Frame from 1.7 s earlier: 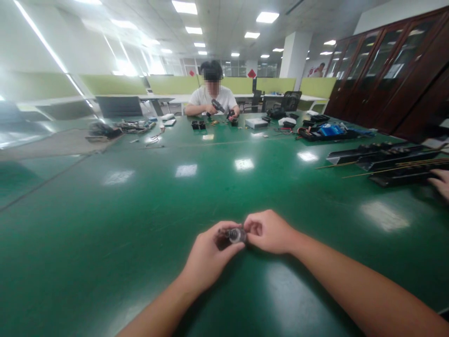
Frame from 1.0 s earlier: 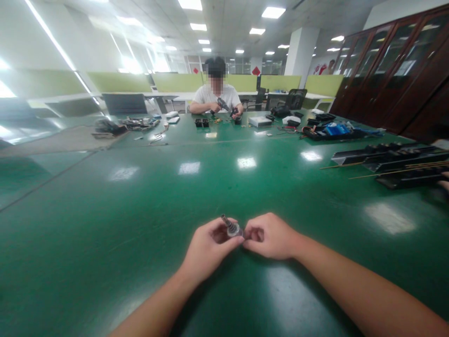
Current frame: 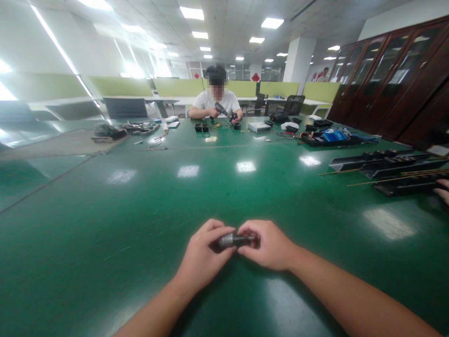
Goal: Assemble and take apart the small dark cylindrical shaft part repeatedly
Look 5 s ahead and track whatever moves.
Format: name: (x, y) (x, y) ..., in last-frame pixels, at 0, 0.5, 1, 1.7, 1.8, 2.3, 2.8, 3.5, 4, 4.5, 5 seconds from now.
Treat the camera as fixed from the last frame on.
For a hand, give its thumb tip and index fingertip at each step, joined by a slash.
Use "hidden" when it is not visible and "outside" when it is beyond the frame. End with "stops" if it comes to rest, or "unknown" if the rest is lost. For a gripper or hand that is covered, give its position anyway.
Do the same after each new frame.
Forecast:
right hand: (242, 252)/(238, 241) (242, 250)/(238, 241) (240, 251)/(236, 243) (239, 251)/(236, 246) (239, 251)/(237, 247) (241, 250)/(239, 247) (241, 251)/(242, 248) (243, 248)/(242, 245) (244, 247)/(244, 244) (246, 246)/(245, 243) (247, 244)/(246, 241)

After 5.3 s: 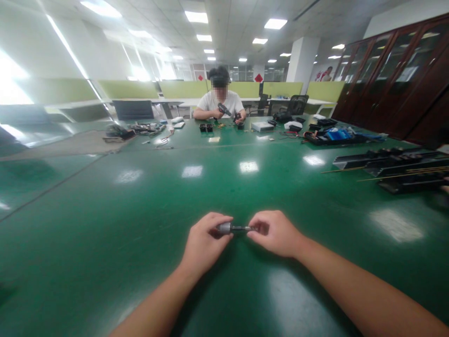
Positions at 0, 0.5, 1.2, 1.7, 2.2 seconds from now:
small dark cylindrical shaft with silver collar: (229, 228) (223, 222) (137, 236) hidden hidden
left hand: (229, 233)/(234, 223) (226, 227)/(226, 216) (153, 240)/(145, 231) unknown

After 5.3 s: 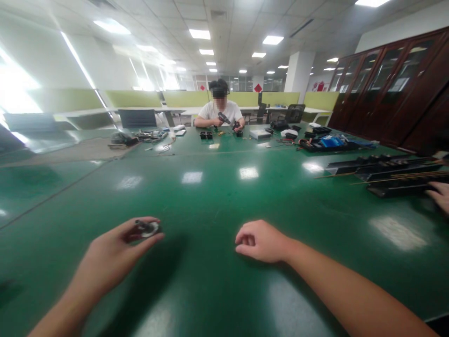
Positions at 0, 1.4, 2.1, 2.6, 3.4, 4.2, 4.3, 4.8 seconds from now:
small dark cylindrical shaft with silver collar: hidden (235, 239) (236, 232) stops
right hand: (238, 251)/(239, 248) (247, 243)/(250, 244) (246, 242)/(250, 243) (245, 235)/(245, 230) (246, 236)/(240, 226) (246, 239)/(240, 233) stops

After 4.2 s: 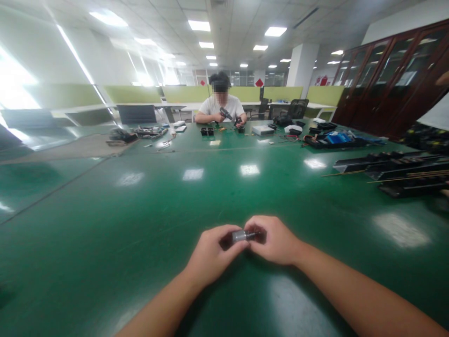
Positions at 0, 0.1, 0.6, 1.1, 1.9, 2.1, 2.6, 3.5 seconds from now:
small dark cylindrical shaft with silver collar: (242, 236) (242, 236) (241, 234) (242, 233) (241, 233) (241, 232) (240, 231) (237, 228)
left hand: (245, 243)/(245, 234) (245, 242)/(244, 234) (241, 239)/(244, 229) (239, 239)/(244, 229) (239, 240)/(241, 228) (239, 239)/(240, 228) (238, 238)/(240, 226) (235, 236)/(236, 224)
right hand: (252, 243)/(246, 237) (252, 243)/(246, 237) (250, 242)/(246, 237) (250, 240)/(247, 237) (250, 240)/(250, 236) (250, 239)/(250, 235) (250, 238)/(251, 234) (253, 234)/(253, 231)

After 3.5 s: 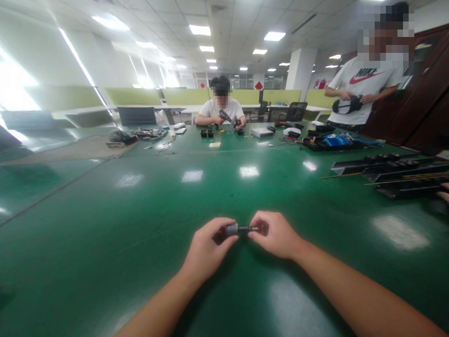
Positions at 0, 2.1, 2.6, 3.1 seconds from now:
right hand: (252, 235)/(253, 232) (250, 238)/(250, 234) (248, 243)/(248, 239) (246, 258)/(249, 252)

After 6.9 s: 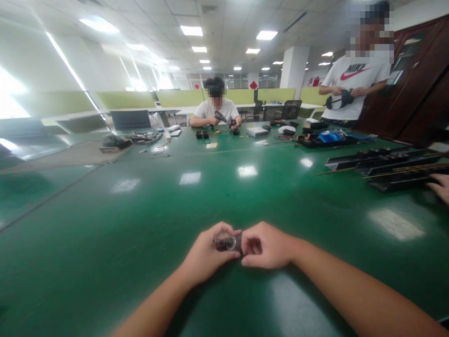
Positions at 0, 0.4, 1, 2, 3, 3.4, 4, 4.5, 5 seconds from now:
small dark cylindrical shaft with silver collar: (229, 243) (228, 236) (230, 238) (232, 235) (234, 234) (234, 235) (236, 238) stops
left hand: (240, 255)/(233, 238) (238, 247)/(230, 234) (238, 248)/(234, 232) (238, 244)/(234, 234) (235, 242)/(238, 226) (237, 242)/(236, 232) (239, 246)/(237, 235) stops
right hand: (243, 267)/(246, 259) (241, 270)/(243, 252) (243, 271)/(239, 255) (242, 273)/(244, 257) (246, 243)/(239, 234) (247, 242)/(240, 233) (246, 242)/(240, 239) (246, 244)/(245, 243) (246, 245)/(245, 243)

